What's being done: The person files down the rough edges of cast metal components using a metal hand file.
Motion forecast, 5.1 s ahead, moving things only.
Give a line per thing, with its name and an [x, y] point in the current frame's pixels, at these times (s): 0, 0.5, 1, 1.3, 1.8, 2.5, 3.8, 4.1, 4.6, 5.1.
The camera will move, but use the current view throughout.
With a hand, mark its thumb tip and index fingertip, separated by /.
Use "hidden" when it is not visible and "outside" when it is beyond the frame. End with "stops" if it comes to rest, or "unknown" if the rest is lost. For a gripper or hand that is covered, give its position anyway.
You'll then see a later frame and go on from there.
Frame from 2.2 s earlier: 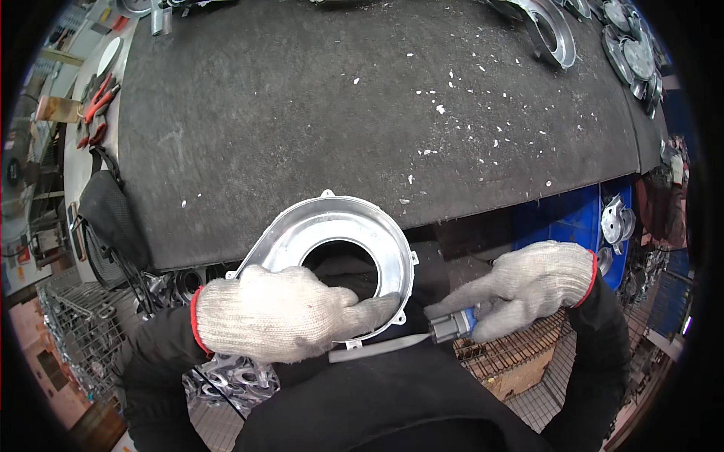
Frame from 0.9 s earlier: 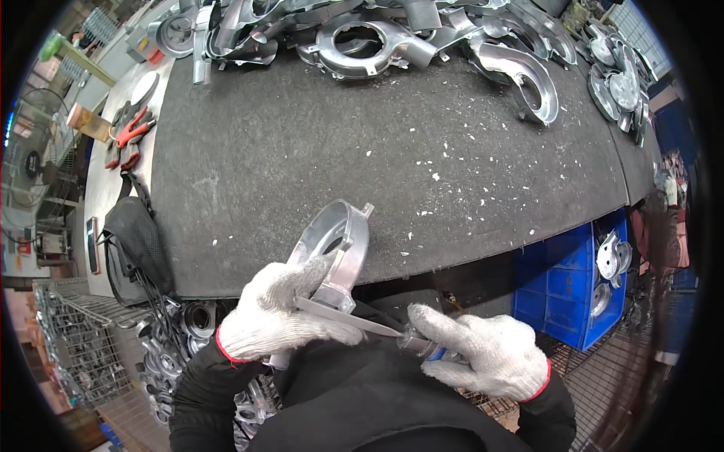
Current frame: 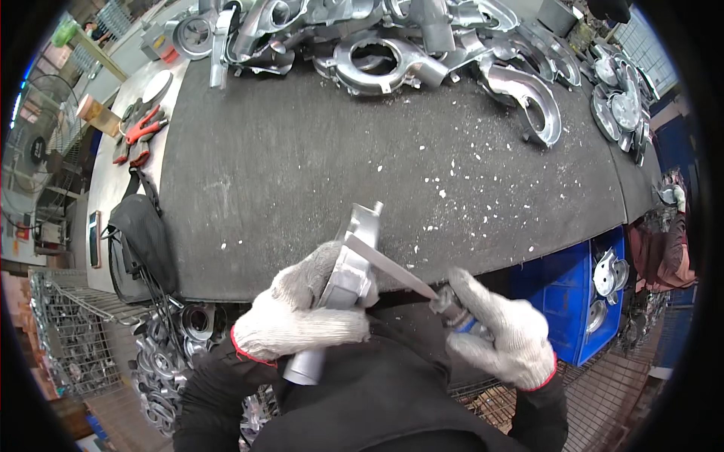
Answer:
metal file with blue handle: [446, 305] [429, 319] [460, 306] [421, 330] [411, 329] [395, 311] [391, 346] [389, 347] [376, 359] [373, 354]
cast metal blower housing: [343, 282] [360, 268] [362, 274] [331, 272] [333, 276] [333, 273] [333, 291] [334, 289] [331, 286] [311, 291]
left hand: [371, 331]/[368, 266] [379, 321]/[376, 252] [371, 333]/[386, 250] [343, 295]/[347, 262] [345, 308]/[345, 282] [342, 323]/[350, 280] [327, 310]/[328, 288] [330, 303]/[336, 289] [307, 338]/[326, 285] [263, 319]/[271, 267]
right hand: [456, 343]/[456, 281] [424, 356]/[434, 291] [449, 347]/[469, 280] [424, 365]/[428, 304] [426, 363]/[421, 303] [414, 357]/[411, 292] [414, 376]/[385, 323] [410, 369]/[382, 322] [400, 384]/[366, 330] [395, 379]/[369, 330]

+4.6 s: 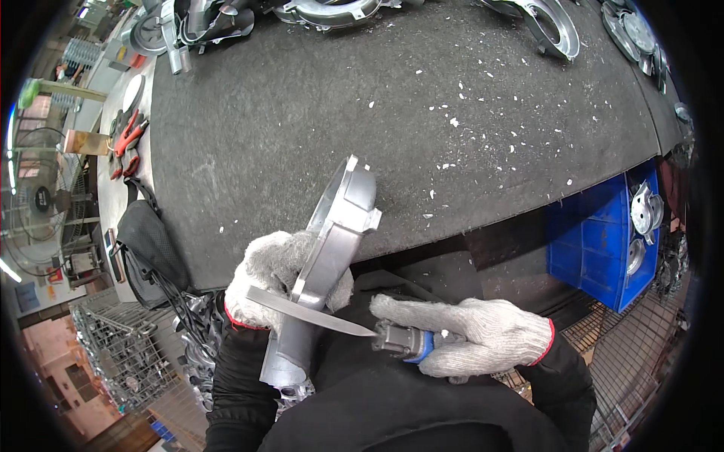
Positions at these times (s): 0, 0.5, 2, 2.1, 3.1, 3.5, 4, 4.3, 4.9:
metal file with blue handle: [394, 338] [393, 329] [417, 330] [422, 327] [409, 344] [423, 360] [479, 146] [476, 162] [483, 171]
cast metal blower housing: [328, 258] [323, 258] [321, 257] [322, 256] [336, 271] [289, 264] hidden hidden hidden
cast metal blower housing: [337, 8] [337, 8] [337, 8] [337, 8] [337, 8] [337, 8] [337, 8] outside [281, 217]
left hand: [301, 327]/[328, 254] [272, 299]/[277, 239] [275, 261]/[286, 244] [283, 262]/[297, 254] [328, 346]/[354, 293] [307, 316]/[307, 266] [116, 294]/[84, 293] [312, 36]/outside [261, 138]/[270, 102]
right hand: [424, 367]/[381, 302] [419, 359]/[388, 298] [445, 367]/[407, 296] [447, 365]/[411, 294] [437, 378]/[404, 322] [442, 366]/[410, 343] [483, 212]/[503, 147] [469, 215]/[494, 150] [473, 216]/[495, 150]

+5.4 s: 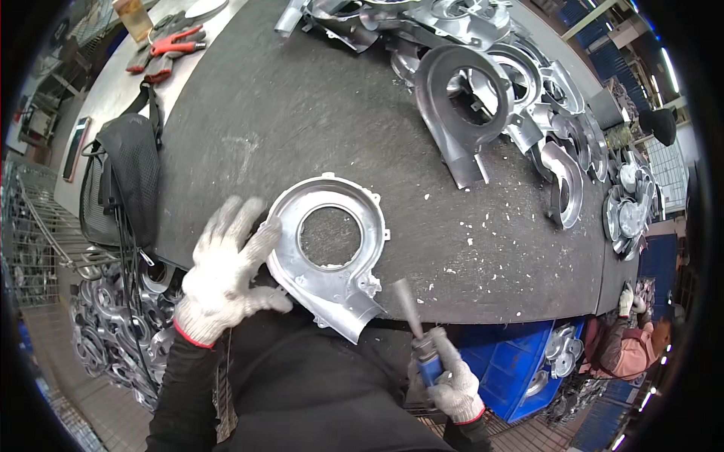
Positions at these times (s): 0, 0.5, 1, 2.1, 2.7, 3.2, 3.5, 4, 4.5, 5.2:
metal file with blue handle: [423, 347] [416, 357] [413, 362] [402, 356] [403, 357] [397, 341] [401, 344] [372, 318] [371, 321] [383, 315]
cast metal blower housing: [330, 249] [334, 243] [333, 243] [327, 247] [323, 249] [337, 248] [337, 247] [335, 249] [334, 247] [359, 263]
left hand: [294, 309]/[276, 227] [301, 301]/[283, 244] [298, 303]/[282, 249] [318, 314]/[289, 260] [306, 316]/[284, 256] [280, 278]/[291, 213] [277, 275]/[288, 213] [277, 278]/[294, 217] [274, 281]/[295, 216] [328, 326]/[346, 310]
right hand: [423, 370]/[443, 326] [418, 393]/[437, 341] [420, 388]/[436, 347] [401, 395]/[427, 342] [396, 394]/[423, 339] [406, 380]/[406, 325] [408, 379]/[410, 328] [379, 356]/[384, 297] [380, 358]/[384, 299] [393, 354]/[403, 295]

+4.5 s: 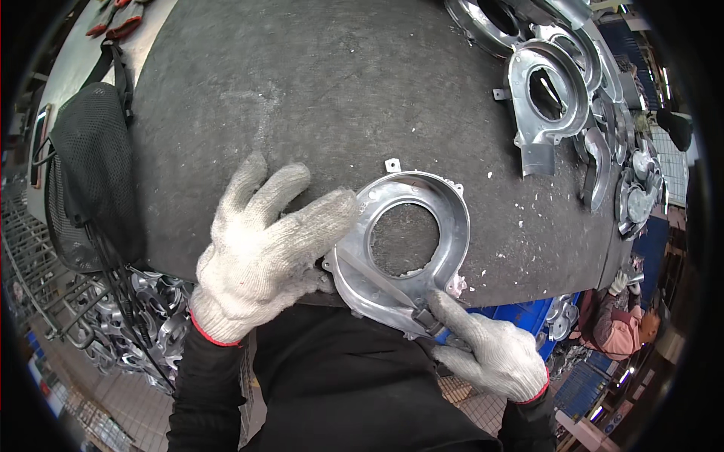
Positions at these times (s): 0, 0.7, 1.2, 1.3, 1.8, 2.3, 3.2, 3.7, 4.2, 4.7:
metal file with blue handle: [425, 318] [440, 311] [438, 320] [441, 316] [451, 298] [482, 295] [519, 300] [511, 239] [454, 267] [504, 279]
cast metal blower housing: [402, 249] [417, 256] [412, 260] [412, 259] [414, 263] [413, 265] [480, 173] [427, 183] [446, 208] [487, 205]
left hand: [318, 288]/[347, 207] [380, 327]/[408, 316] [415, 342]/[437, 324] [418, 341]/[438, 323] [430, 338]/[446, 320] [426, 337]/[450, 319] [491, 163]/[491, 115] [505, 146]/[478, 106] [528, 173]/[500, 133] [485, 272]/[460, 122]
right hand: [435, 358]/[440, 292] [452, 355]/[459, 287] [452, 360]/[460, 297] [453, 361]/[458, 296] [464, 343]/[473, 283] [483, 337]/[493, 280] [505, 340]/[538, 289] [508, 280]/[511, 245] [460, 304]/[462, 242] [486, 317]/[515, 276]

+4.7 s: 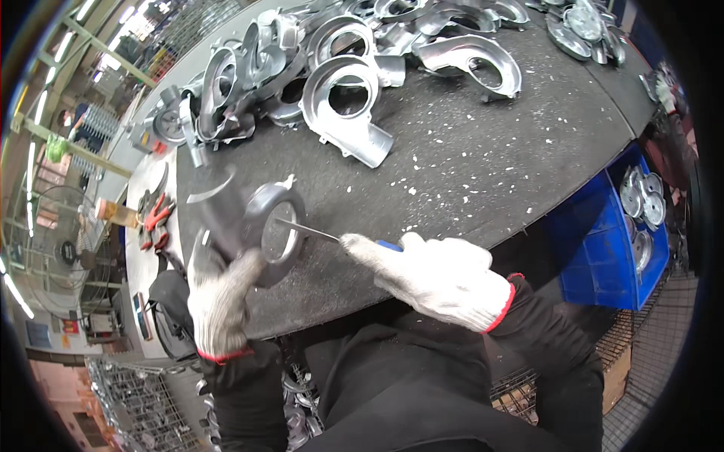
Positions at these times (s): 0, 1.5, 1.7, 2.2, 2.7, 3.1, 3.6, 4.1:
metal file with blue handle: [356, 245] [343, 327] [437, 295] [419, 271] [411, 286] [428, 316] [431, 245] [412, 243]
cast metal blower housing: [260, 226] [264, 284] [275, 262] [304, 264] [315, 257] [311, 262] [324, 255] [323, 248]
left hand: [257, 252]/[227, 214] [248, 325]/[238, 294] [267, 310]/[268, 271] [299, 289]/[323, 250] [325, 296]/[330, 286] [323, 304]/[336, 267] [328, 326]/[332, 246] [324, 304]/[332, 255]
right hand: [391, 281]/[358, 238] [376, 332]/[351, 308] [452, 334]/[445, 271] [443, 323]/[423, 245] [444, 332]/[413, 274] [451, 337]/[423, 287] [457, 294]/[427, 231] [441, 293]/[412, 231]

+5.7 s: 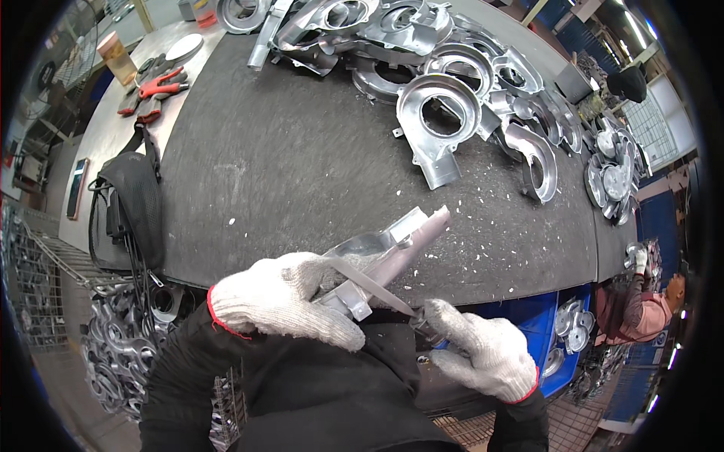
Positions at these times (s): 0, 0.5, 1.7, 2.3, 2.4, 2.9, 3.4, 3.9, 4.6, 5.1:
metal file with blue handle: [423, 323] [424, 351] [420, 376] [405, 365] [403, 367] [411, 353] [421, 362] [401, 365] [413, 350] [421, 341]
cast metal blower housing: [369, 262] [367, 294] [370, 291] [357, 268] [364, 262] [358, 257] [352, 270] [346, 261] [346, 260] [345, 275]
left hand: [359, 350]/[356, 290] [342, 366]/[371, 314] [352, 383]/[366, 313] [367, 360]/[357, 308] [372, 356]/[360, 301] [371, 342]/[370, 289] [349, 346]/[347, 309] [358, 352]/[347, 302] [358, 364]/[354, 282] [344, 347]/[353, 314]
right hand: [430, 362]/[425, 305] [438, 371]/[419, 334] [432, 395]/[418, 349] [414, 396]/[414, 340] [407, 394]/[412, 337] [410, 385]/[417, 328] [434, 387]/[432, 329] [418, 395]/[409, 341] [421, 382]/[424, 320] [430, 370]/[442, 309]

